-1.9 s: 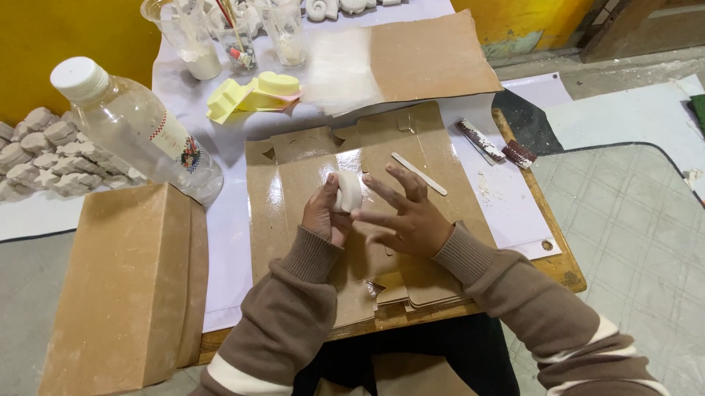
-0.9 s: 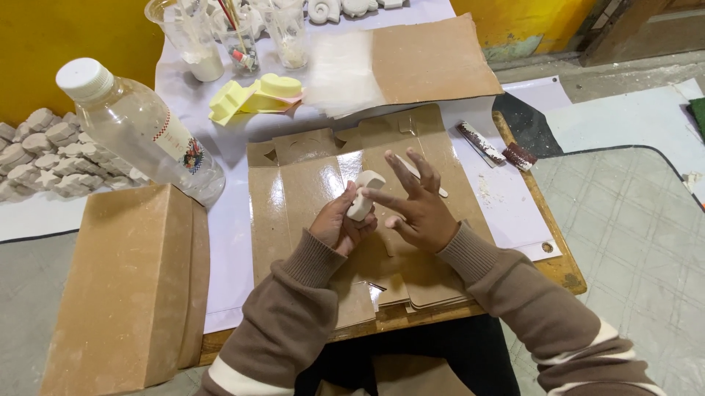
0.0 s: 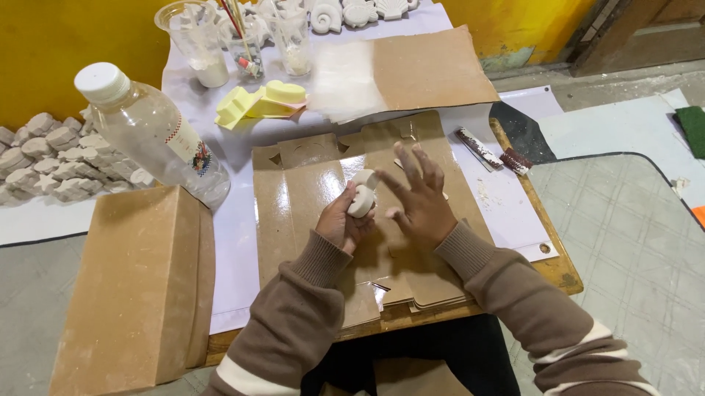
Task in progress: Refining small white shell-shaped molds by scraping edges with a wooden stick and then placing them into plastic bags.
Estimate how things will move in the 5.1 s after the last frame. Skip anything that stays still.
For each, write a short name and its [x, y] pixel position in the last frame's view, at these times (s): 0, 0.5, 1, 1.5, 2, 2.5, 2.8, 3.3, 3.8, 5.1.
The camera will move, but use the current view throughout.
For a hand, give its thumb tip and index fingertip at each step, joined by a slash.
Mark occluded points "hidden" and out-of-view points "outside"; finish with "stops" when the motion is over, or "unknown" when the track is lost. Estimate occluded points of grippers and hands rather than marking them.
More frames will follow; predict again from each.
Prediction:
white spiral shell plaster cast: [362, 195] [354, 187] [354, 192] [352, 195] [344, 190] [346, 187] [347, 190] [350, 193] [382, 212] [389, 200]
small clear plastic bag: hidden hidden hidden hidden hidden [340, 84] [346, 82] [348, 182] [387, 273] [381, 247]
left hand: [352, 181]/[364, 189] [343, 177]/[354, 179] [349, 181]/[346, 186] [347, 184]/[342, 184] [352, 185]/[334, 166] [340, 181]/[345, 165] [339, 178]/[348, 171] [296, 167]/[345, 167] [388, 219]/[390, 219] [354, 191]/[349, 175]
right hand: [388, 216]/[374, 169] [373, 235]/[356, 200] [372, 234]/[364, 187] [369, 249]/[354, 223] [360, 103]/[352, 90] [353, 95]/[351, 95] [366, 49]/[363, 51] [383, 187]/[383, 189] [388, 195]/[373, 176] [394, 200]/[385, 190]

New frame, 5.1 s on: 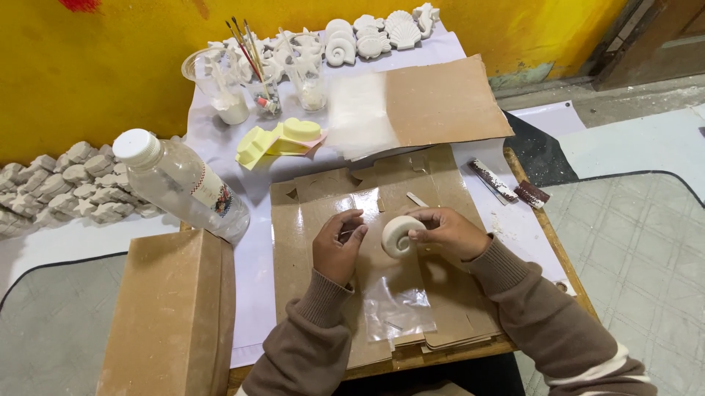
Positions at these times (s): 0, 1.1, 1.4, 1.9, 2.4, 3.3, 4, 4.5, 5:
white spiral shell plaster cast: [401, 236] [414, 204] [405, 215] [400, 222] [391, 227] [389, 229] [376, 223] [375, 224] [379, 230]
small clear plastic bag: [392, 284] [399, 284] [392, 280] [387, 284] [389, 291] [396, 300] [400, 293] [404, 290] [398, 303]
left hand: [366, 228]/[361, 212] [385, 237]/[389, 239] [376, 231]/[381, 234] [384, 236]/[376, 213] [383, 226]/[376, 210] [360, 223]/[361, 221] [371, 226]/[360, 211] [373, 227]/[357, 211] [377, 231]/[364, 213]
right hand: [406, 238]/[396, 227] [419, 215]/[429, 187] [409, 229]/[416, 199] [406, 229]/[405, 200] [396, 234]/[389, 201] [396, 241]/[387, 205] [403, 223]/[399, 209] [400, 227]/[398, 211] [407, 217]/[395, 208]

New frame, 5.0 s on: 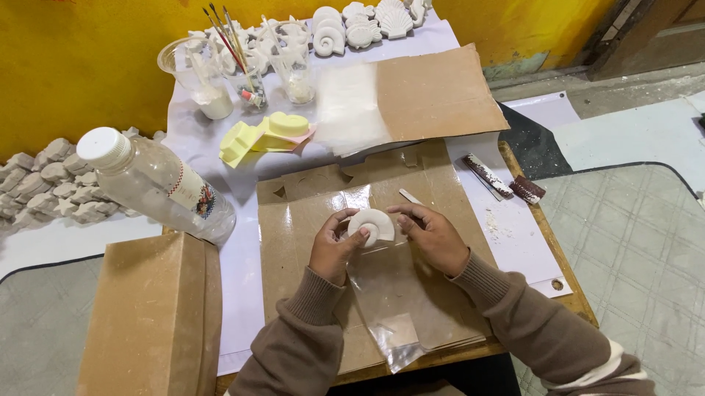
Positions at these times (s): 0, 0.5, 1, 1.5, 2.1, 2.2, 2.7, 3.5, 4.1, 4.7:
white spiral shell plaster cast: [370, 228] [368, 228] [376, 238] [379, 230] [377, 250] [375, 250] [379, 233] [376, 244] [378, 242] [382, 241]
small clear plastic bag: [390, 303] [393, 308] [399, 309] [400, 306] [377, 307] [374, 307] [377, 299] [386, 294] [375, 284] [389, 288]
left hand: [368, 229]/[355, 210] [367, 225]/[355, 211] [374, 233]/[366, 219] [350, 218]/[349, 218] [350, 226]/[356, 227] [349, 224]/[355, 224] [372, 231]/[366, 214] [360, 220]/[363, 218] [375, 235]/[361, 214] [384, 242]/[369, 220]
right hand: [399, 215]/[386, 205] [390, 218]/[387, 216] [393, 222]/[389, 212] [380, 233]/[380, 208] [384, 236]/[374, 224] [382, 238]/[373, 225] [398, 216]/[387, 215] [386, 237]/[388, 205] [389, 241]/[383, 222] [392, 220]/[386, 197]

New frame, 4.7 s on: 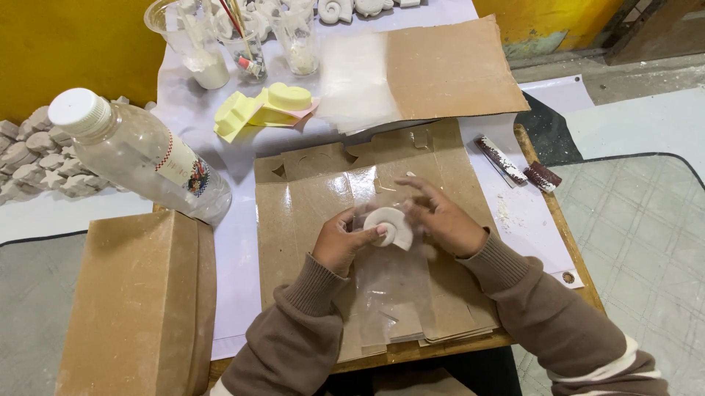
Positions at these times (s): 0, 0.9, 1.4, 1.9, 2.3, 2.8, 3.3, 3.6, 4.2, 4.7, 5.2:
white spiral shell plaster cast: [388, 228] [394, 228] [390, 235] [379, 238] [381, 224] [397, 241] [379, 240] [385, 227] [408, 250] [383, 235] [390, 222]
small clear plastic bag: [393, 277] [387, 272] [398, 269] [377, 265] [378, 248] [400, 259] [384, 250] [382, 231] [408, 249] [386, 221] [396, 194]
left hand: [390, 229]/[374, 204] [384, 224]/[376, 206] [377, 219]/[375, 213] [366, 206]/[369, 205] [381, 221]/[372, 202] [391, 234]/[384, 225] [362, 204]/[367, 206] [373, 207]/[369, 192] [401, 246]/[399, 230] [363, 201]/[369, 200] [388, 218]/[371, 190]
right hand: [400, 206]/[393, 181] [401, 198]/[401, 213] [403, 206]/[398, 189] [391, 232]/[388, 224] [392, 217]/[389, 211] [410, 198]/[403, 188] [388, 231]/[383, 219] [393, 219]/[393, 208] [407, 202]/[402, 202] [388, 226]/[387, 215] [400, 195]/[397, 198]

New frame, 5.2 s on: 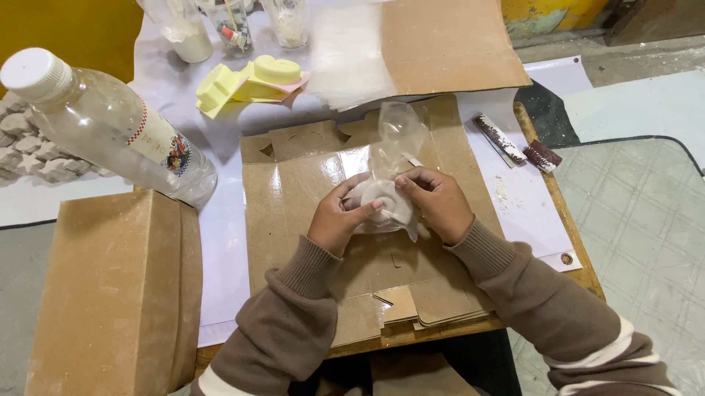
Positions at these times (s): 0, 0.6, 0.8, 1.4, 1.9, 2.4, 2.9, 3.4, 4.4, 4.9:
white spiral shell plaster cast: [384, 205] [358, 186] [357, 195] [362, 194] [369, 206] [368, 216] [362, 218] [359, 219] [373, 217] [368, 204]
small clear plastic bag: [391, 176] [334, 163] [332, 170] [379, 176] [377, 183] [377, 184] [372, 185] [359, 187] [380, 190] [385, 179]
left hand: [382, 200]/[365, 172] [352, 183]/[340, 165] [353, 181]/[348, 166] [385, 204]/[365, 171] [350, 180]/[362, 181] [357, 183]/[370, 185] [342, 182]/[354, 180] [349, 182]/[359, 183] [350, 186]/[342, 187] [389, 217]/[380, 195]
right hand: [395, 176]/[392, 180] [392, 185]/[389, 177] [389, 187]/[390, 189] [391, 188]/[388, 187] [406, 186]/[414, 151] [416, 144]/[408, 120] [384, 162]/[384, 134] [327, 153]/[330, 138] [390, 195]/[406, 175] [409, 173]/[412, 169]

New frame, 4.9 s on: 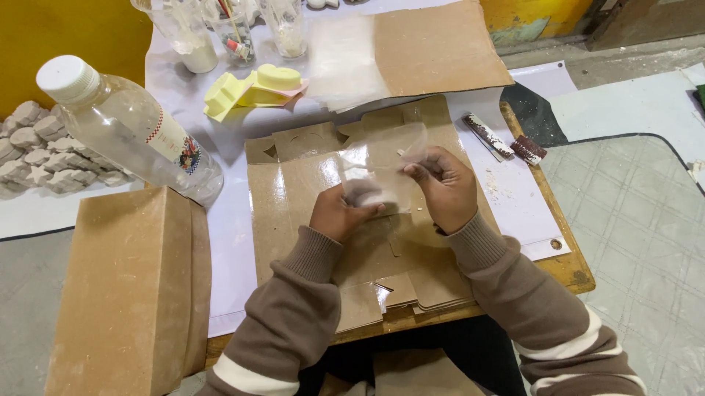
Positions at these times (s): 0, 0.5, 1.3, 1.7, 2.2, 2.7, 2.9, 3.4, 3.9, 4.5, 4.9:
white spiral shell plaster cast: [366, 196] [377, 201] [379, 201] [372, 209] stops
small clear plastic bag: [381, 171] [388, 189] [382, 180] [382, 187] [380, 181] [371, 166] [375, 169] [381, 196] stops
left hand: [386, 207]/[377, 187] [368, 185]/[366, 184] [355, 174]/[356, 173] [357, 178]/[358, 178] [373, 192]/[360, 162] [354, 173]/[354, 174] [357, 181]/[354, 180] [352, 178]/[354, 179] [341, 176]/[352, 178] [339, 178]/[344, 178] [344, 178]/[336, 164]
right hand: [403, 163]/[405, 159] [398, 187]/[399, 176] [405, 168]/[396, 169] [428, 163]/[427, 155] [420, 165]/[441, 143] [397, 175]/[391, 159] [405, 174]/[403, 158] [405, 175]/[407, 172] [413, 169]/[403, 144] [407, 169]/[394, 166] [405, 168]/[393, 177]

